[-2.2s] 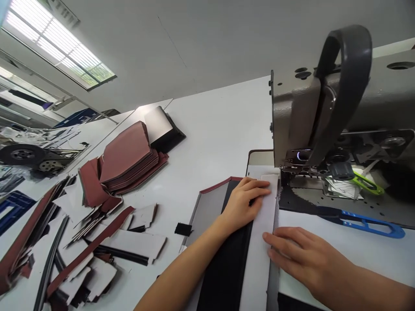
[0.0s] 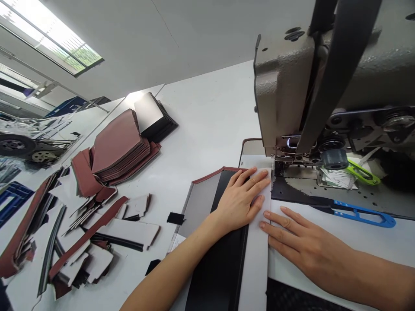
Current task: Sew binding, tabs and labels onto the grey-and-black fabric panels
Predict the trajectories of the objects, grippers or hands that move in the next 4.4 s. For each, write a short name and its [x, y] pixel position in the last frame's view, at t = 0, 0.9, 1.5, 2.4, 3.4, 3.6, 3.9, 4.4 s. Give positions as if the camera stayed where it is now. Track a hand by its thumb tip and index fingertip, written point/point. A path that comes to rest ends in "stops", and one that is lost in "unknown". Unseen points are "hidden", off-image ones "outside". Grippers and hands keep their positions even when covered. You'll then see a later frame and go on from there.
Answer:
grey-and-black panel with tabs and maroon backing: [220, 255] [225, 245] [223, 245] [229, 248] [232, 242] [228, 244] [230, 242] [234, 227]
pale grey strip with black edging: [257, 242] [263, 237] [265, 239] [268, 243] [272, 245] [268, 246] [270, 246] [268, 234]
left hand: [262, 197]/[271, 182] [271, 183]/[278, 172] [272, 181]/[279, 172] [272, 181]/[278, 174] [268, 175]/[277, 169] [268, 183]/[277, 183] [272, 195]/[279, 189] [273, 174]/[277, 170]
right hand: [283, 250]/[265, 242] [297, 230]/[274, 224] [296, 231]/[275, 223] [296, 228]/[276, 225] [295, 220]/[279, 218] [295, 234]/[278, 233] [297, 239]/[279, 235] [297, 219]/[280, 212]

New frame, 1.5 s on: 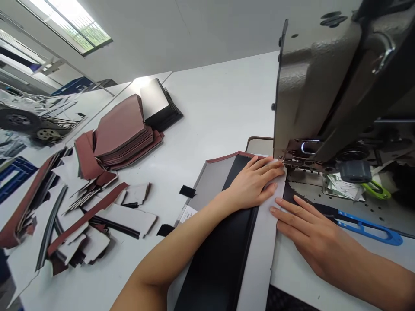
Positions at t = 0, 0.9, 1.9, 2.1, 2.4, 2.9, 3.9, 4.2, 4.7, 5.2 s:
grey-and-black panel with tabs and maroon backing: [217, 242] [222, 246] [227, 241] [224, 243] [226, 242] [232, 226] [235, 224] [235, 217] [239, 197] [239, 190]
pale grey strip with black edging: [261, 242] [264, 246] [268, 248] [265, 249] [266, 249] [265, 237] [269, 236] [271, 226] [271, 205] [276, 195]
left hand: [274, 184]/[283, 175] [274, 184]/[282, 176] [271, 176]/[280, 171] [270, 185]/[279, 186] [273, 198]/[281, 192] [276, 176]/[280, 172] [266, 230]/[277, 222] [268, 222]/[279, 213] [273, 189]/[282, 183] [276, 196]/[283, 189]
right hand: [294, 237]/[274, 227] [295, 235]/[275, 229] [295, 227]/[278, 222] [293, 241]/[276, 238] [295, 246]/[276, 240] [297, 225]/[279, 216] [293, 271]/[274, 256] [297, 252]/[278, 243] [294, 215]/[282, 208] [298, 228]/[283, 223]

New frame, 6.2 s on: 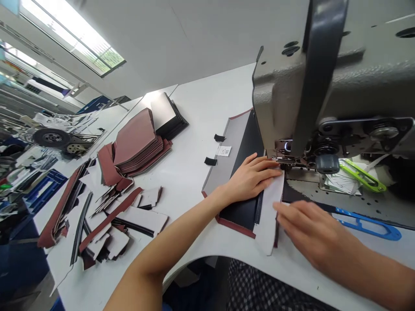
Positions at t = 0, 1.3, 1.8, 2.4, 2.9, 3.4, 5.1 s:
grey-and-black panel with tabs and maroon backing: [241, 168] [246, 148] [244, 151] [243, 151] [245, 138] [249, 135] [244, 122]
pale grey strip with black edging: [273, 173] [273, 161] [274, 165] [275, 166] [273, 161] [274, 160] [269, 114]
left hand: [272, 181]/[281, 176] [266, 180]/[280, 178] [266, 192]/[277, 191] [265, 191]/[278, 189] [268, 175]/[279, 174] [262, 179]/[276, 188] [269, 167]/[278, 166]
right hand: [293, 226]/[278, 218] [293, 215]/[279, 207] [297, 225]/[277, 214] [288, 214]/[282, 210] [287, 200]/[281, 190] [297, 193]/[285, 191] unknown

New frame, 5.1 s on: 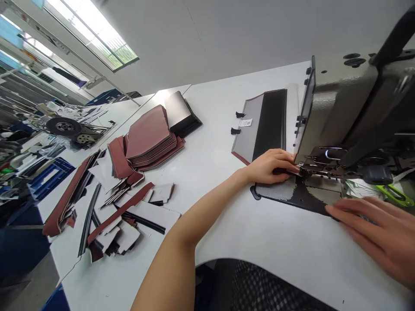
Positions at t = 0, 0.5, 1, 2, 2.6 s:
grey-and-black panel with tabs and maroon backing: [265, 126] [262, 126] [203, 215] [205, 265] [233, 257]
pale grey strip with black edging: [291, 121] [291, 121] [245, 193] hidden hidden
blue thread snips: hidden hidden [329, 274] [369, 297] [358, 286]
left hand: [288, 172]/[296, 172] [282, 165]/[286, 168] [271, 279]/[275, 240] [120, 202]/[122, 199] [305, 215]/[312, 204]

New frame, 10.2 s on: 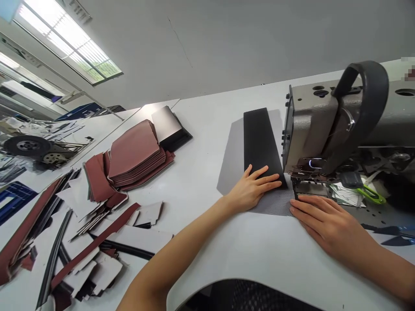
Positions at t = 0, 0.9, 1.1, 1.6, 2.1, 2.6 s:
black stiffener sheet: [262, 149] [264, 145] [263, 145] [265, 152] [267, 153] [266, 157]
left hand: [263, 188]/[281, 184] [265, 182]/[281, 178] [264, 182]/[281, 178] [264, 185]/[282, 182] [266, 196]/[283, 196] [257, 186]/[254, 163]
right hand: [302, 219]/[289, 209] [302, 214]/[290, 204] [304, 214]/[291, 205] [305, 215]/[290, 208] [309, 211]/[295, 209] [300, 206]/[286, 199]

